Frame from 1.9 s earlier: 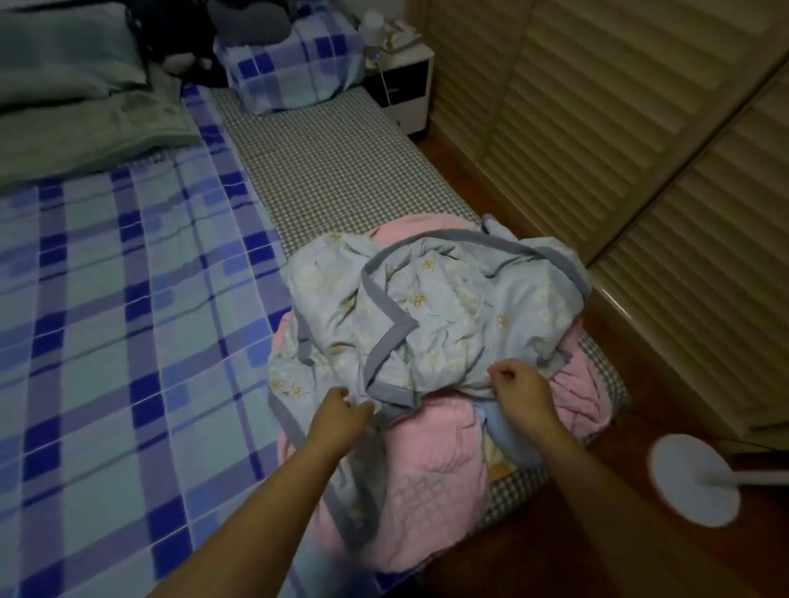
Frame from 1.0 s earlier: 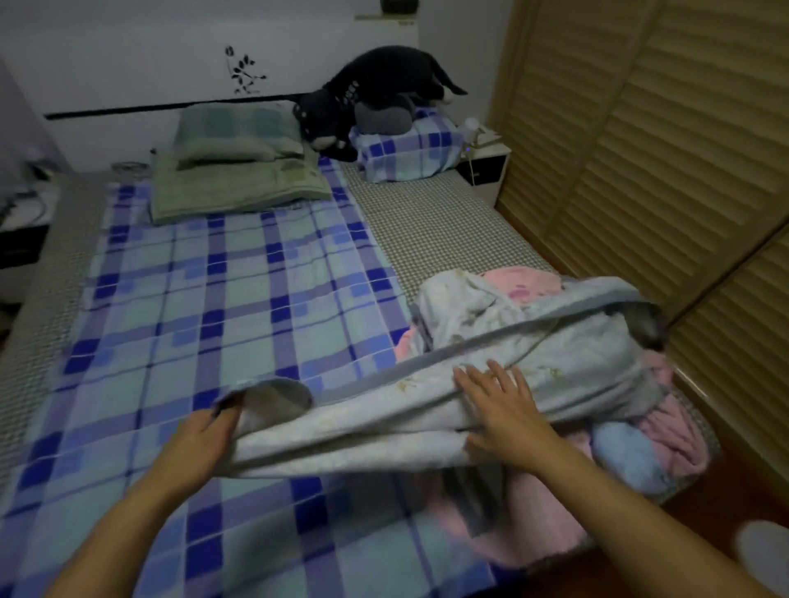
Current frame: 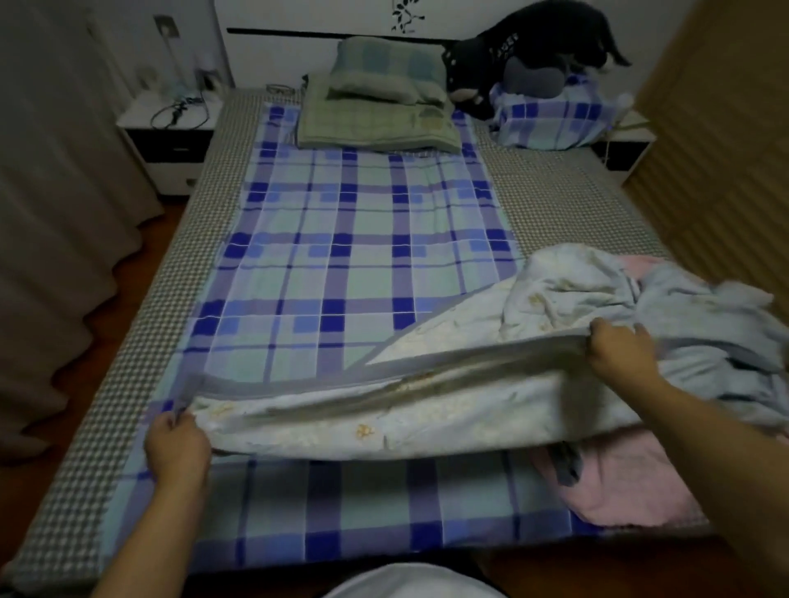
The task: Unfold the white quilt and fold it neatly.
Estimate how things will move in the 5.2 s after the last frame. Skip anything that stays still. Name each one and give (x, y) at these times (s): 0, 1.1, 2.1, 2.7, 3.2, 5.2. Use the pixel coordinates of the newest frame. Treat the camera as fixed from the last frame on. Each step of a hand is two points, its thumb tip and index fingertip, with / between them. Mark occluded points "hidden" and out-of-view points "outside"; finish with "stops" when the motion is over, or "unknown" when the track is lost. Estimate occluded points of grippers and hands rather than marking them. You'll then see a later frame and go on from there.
white floral quilt with gray trim: (512, 364) (554, 370) (574, 426) (631, 482) (705, 470) outside
left hand: (191, 418)/(196, 411) (360, 438)/(339, 440) (395, 460)/(391, 462) outside/(464, 595) outside outside
right hand: (596, 346)/(599, 336) (518, 390)/(513, 384) outside outside outside outside

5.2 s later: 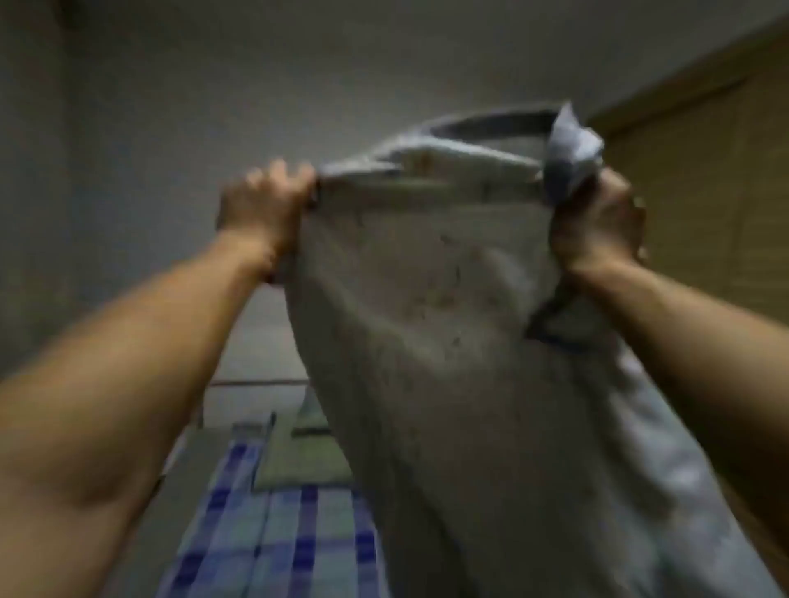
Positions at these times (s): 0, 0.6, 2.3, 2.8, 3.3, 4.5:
white floral quilt with gray trim: (493, 358) (388, 403) outside (373, 283) (374, 432) outside
left hand: (301, 204)/(296, 194) (89, 240)/(91, 228) unknown
right hand: (577, 198)/(567, 192) (602, 350)/(601, 331) unknown

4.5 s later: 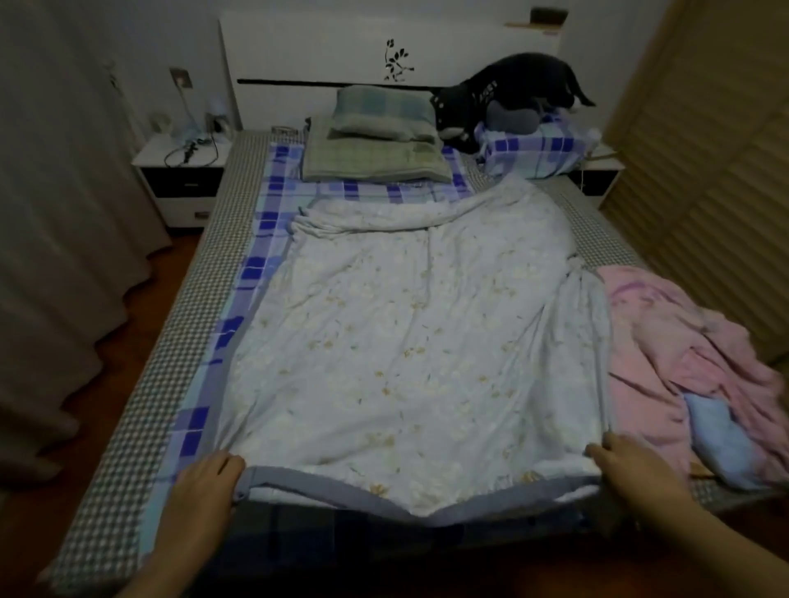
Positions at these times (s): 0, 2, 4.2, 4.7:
white floral quilt with gray trim: (425, 351) (406, 381) (451, 373) (469, 411)
left hand: (215, 530)/(237, 501) (233, 568)/(243, 555) (208, 460)/(182, 486) (267, 519)/(238, 520)
right hand: (622, 522)/(608, 478) (450, 479)/(421, 470) unknown

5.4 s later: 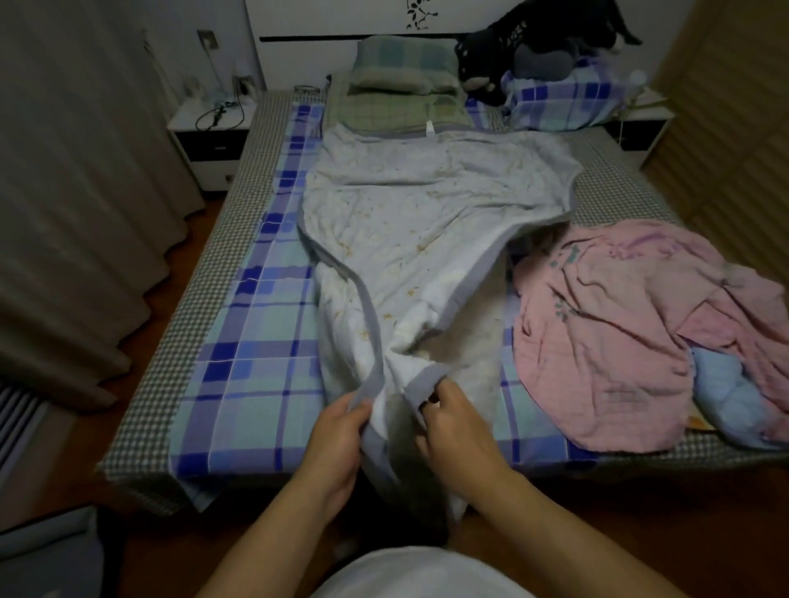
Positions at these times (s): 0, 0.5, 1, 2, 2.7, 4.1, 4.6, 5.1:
white floral quilt with gray trim: (419, 271) (416, 271) (413, 284) (419, 278) (449, 238) (580, 143) (539, 195) (519, 215)
left hand: (368, 404)/(381, 390) (388, 397)/(399, 384) (358, 391)/(367, 379) (391, 411)/(411, 402) (450, 341)/(462, 335) (472, 211)/(487, 208) (464, 209)/(441, 229) (406, 228)/(398, 238)
right hand: (431, 432)/(440, 416) (416, 376)/(400, 386) (516, 342)/(510, 331) (401, 421)/(394, 385) (459, 354)/(460, 335) outside outside outside

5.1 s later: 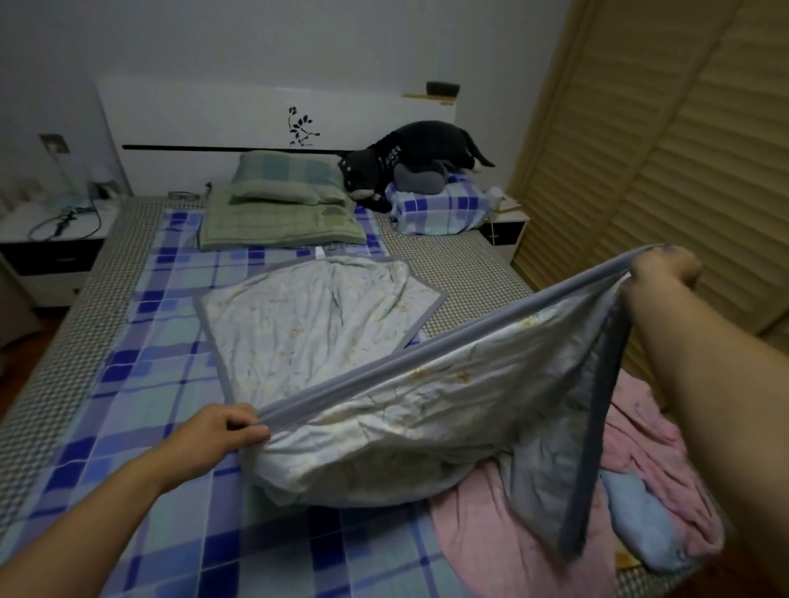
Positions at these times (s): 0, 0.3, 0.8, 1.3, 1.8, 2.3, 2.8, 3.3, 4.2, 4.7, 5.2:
white floral quilt with gray trim: (407, 401) (396, 405) (364, 377) (328, 391) (514, 316) (437, 340) (385, 337) (426, 363) (334, 390) (354, 470) (353, 538)
left hand: (268, 433)/(259, 443) (244, 417)/(247, 402) (388, 431)/(394, 439) (397, 462)/(382, 464) (379, 280)/(380, 266) (266, 340)/(282, 303) (341, 399)/(350, 389) (393, 428)/(387, 427) (169, 368)/(171, 335) (150, 518)/(149, 514) outside

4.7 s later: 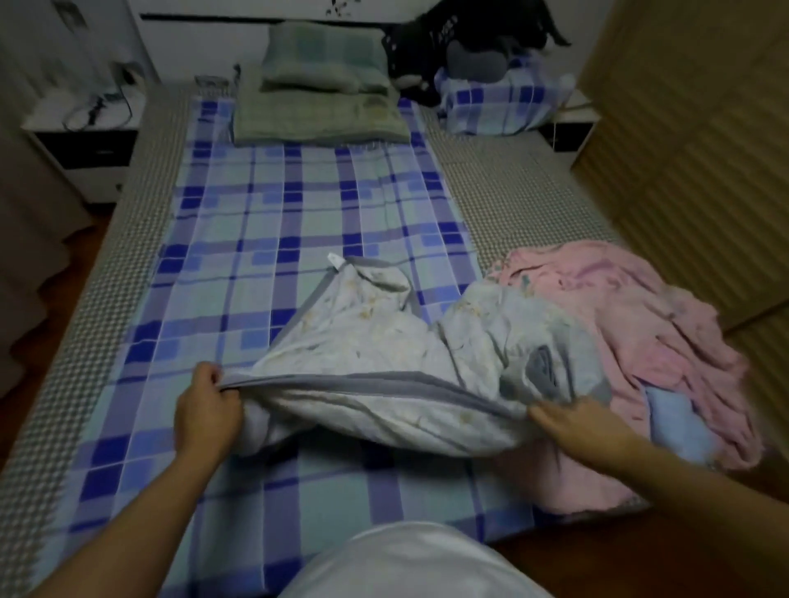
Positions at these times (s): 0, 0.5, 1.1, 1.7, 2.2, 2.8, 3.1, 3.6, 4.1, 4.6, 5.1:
white floral quilt with gray trim: (413, 364) (408, 422) outside (382, 304) (395, 350) (343, 344) (306, 333) (282, 320) (256, 356) (267, 335) (272, 277)
left hand: (226, 388)/(226, 385) (208, 508)/(224, 490) unknown
right hand: (557, 429)/(539, 413) (577, 478)/(579, 477) outside (582, 338)/(569, 323) (605, 404)/(581, 387) (313, 453)/(304, 405) (347, 399)/(327, 378) (427, 283)/(412, 258) (331, 251)/(324, 244) (329, 182)/(315, 179) (335, 43)/(311, 48)

